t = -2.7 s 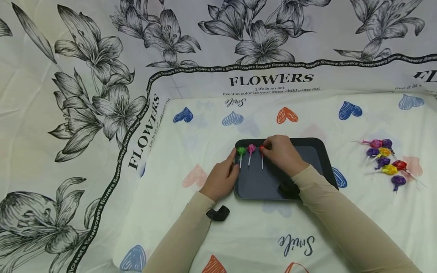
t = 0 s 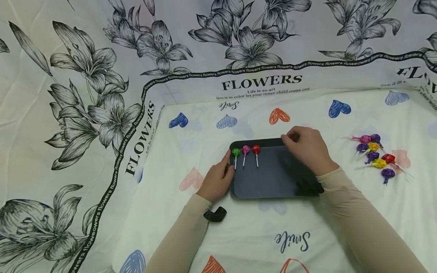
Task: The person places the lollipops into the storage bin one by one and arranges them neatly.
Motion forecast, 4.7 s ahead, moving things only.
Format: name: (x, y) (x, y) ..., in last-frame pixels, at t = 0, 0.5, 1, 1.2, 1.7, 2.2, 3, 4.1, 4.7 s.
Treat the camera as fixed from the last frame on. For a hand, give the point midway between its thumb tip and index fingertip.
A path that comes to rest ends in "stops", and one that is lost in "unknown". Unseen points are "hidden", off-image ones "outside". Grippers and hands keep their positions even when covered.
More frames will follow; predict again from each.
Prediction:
right hand: (281, 138) (295, 140) (304, 143) (308, 144) (321, 147) (337, 154) (369, 162) (390, 174) (389, 175)

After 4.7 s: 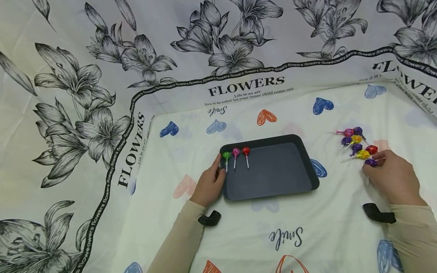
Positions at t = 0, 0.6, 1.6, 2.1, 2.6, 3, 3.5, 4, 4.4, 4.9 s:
purple lollipop: (370, 163) (366, 159) (345, 149) (330, 143) (318, 140) (303, 136) (289, 137) (281, 138) (275, 140) (268, 142)
right hand: (371, 166) (367, 162) (344, 149) (327, 144) (314, 140) (299, 135) (285, 136) (277, 137) (271, 140) (265, 142)

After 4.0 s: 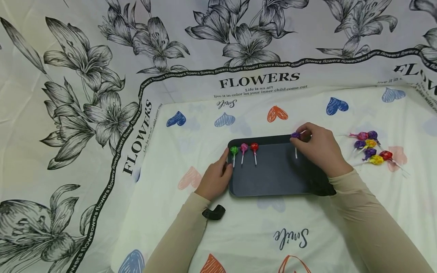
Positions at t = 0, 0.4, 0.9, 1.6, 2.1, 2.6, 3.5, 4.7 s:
purple lollipop: (296, 137) (289, 138) (281, 140) (275, 142) (271, 142) (268, 143) (266, 145) (268, 148)
right hand: (291, 136) (284, 138) (277, 140) (272, 141) (268, 143) (265, 143) (264, 147) (276, 142)

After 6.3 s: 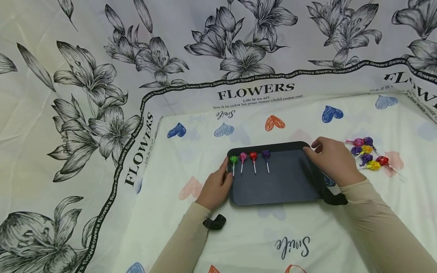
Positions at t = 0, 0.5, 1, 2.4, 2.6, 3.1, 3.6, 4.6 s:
purple lollipop: (356, 151) (356, 151) (356, 151) (356, 151) (356, 151) (353, 149) (352, 148) (326, 143)
right hand: (305, 149) (315, 150) (330, 153) (359, 162) (357, 162) (356, 160) (355, 158) (326, 150)

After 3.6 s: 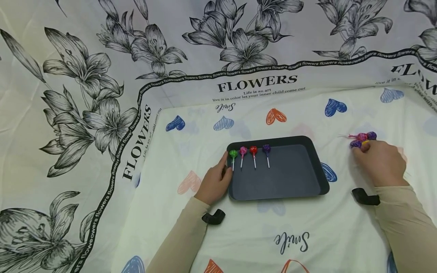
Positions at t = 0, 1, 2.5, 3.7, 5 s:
purple lollipop: (356, 144) (329, 139) (291, 137) (275, 147) (275, 149)
right hand: (359, 154) (329, 146) (290, 142) (276, 152) (273, 155)

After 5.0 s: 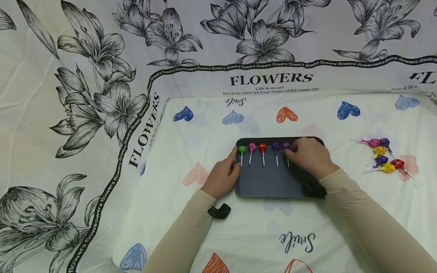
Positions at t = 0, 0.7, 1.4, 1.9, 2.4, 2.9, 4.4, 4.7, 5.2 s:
right hand: (285, 154) (294, 148) (321, 143) (338, 147) (352, 153) (367, 158) (399, 178) stops

